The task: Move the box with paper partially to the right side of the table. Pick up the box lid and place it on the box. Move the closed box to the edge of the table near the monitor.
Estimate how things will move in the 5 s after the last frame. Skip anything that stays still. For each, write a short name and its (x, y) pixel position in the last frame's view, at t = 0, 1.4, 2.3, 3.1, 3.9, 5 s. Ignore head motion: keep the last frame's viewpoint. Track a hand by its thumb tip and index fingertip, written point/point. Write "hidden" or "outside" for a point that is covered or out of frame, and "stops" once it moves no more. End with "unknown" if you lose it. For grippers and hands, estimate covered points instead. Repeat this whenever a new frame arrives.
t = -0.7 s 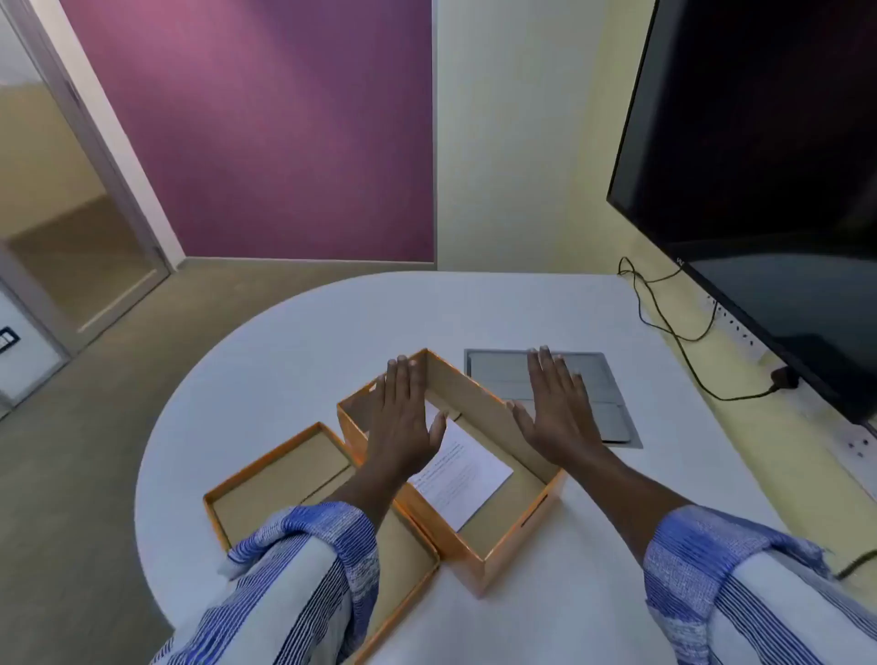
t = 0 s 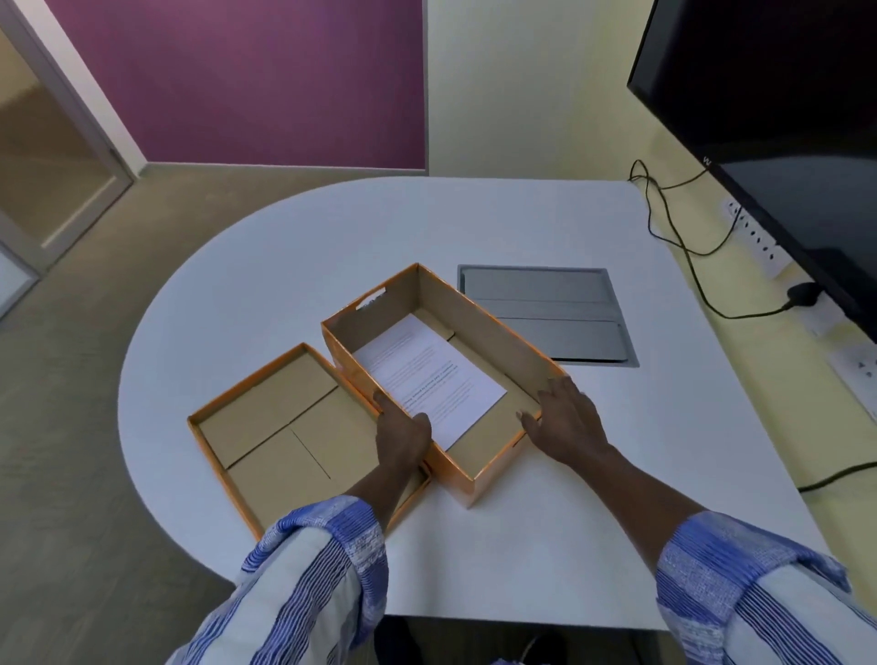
orange cardboard box: (441, 380) (514, 431) (514, 431) (514, 431) (514, 431) (539, 472)
orange box lid: (302, 446) (302, 446) (272, 399) (402, 375) (555, 436) (554, 466)
left hand: (415, 418)/(377, 395) (331, 447)/(301, 434) (207, 392)/(251, 412) (345, 387)/(358, 411) (495, 424)/(453, 418) (493, 555)/(449, 514)
right hand: (522, 412)/(541, 401) (417, 404)/(435, 362) (275, 425)/(294, 427) (488, 345)/(478, 345) (615, 447)/(620, 447) (595, 570)/(615, 490)

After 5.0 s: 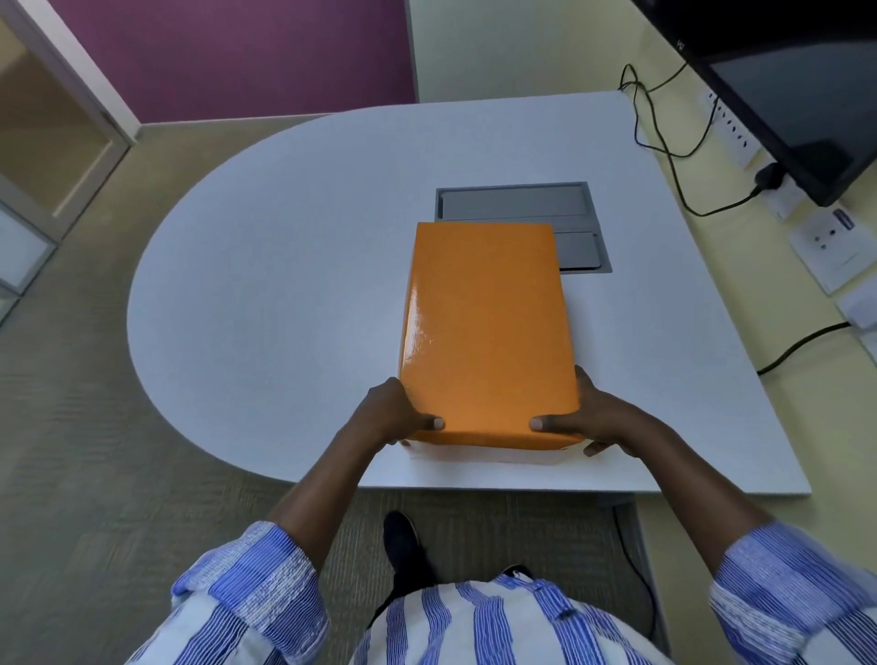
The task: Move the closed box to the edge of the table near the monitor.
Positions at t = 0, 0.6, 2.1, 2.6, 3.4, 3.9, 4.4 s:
orange cardboard box: (488, 351) (492, 348) (488, 338) (488, 335) (641, 339) (667, 324) (709, 325)
orange box lid: (488, 332) (491, 331) (491, 340) (490, 336) (639, 339) (664, 324) (705, 325)
left hand: (445, 420)/(411, 394) (451, 429)/(414, 404) (433, 262)/(421, 282) (426, 294)/(445, 313) (570, 293)/(590, 306) (590, 284)/(607, 297) (632, 284)/(648, 296)
right hand: (532, 424)/(563, 367) (537, 436)/(562, 380) (525, 253)/(534, 298) (538, 284)/(547, 315) (688, 293)/(712, 304) (632, 334)/(658, 296) (674, 334)/(701, 297)

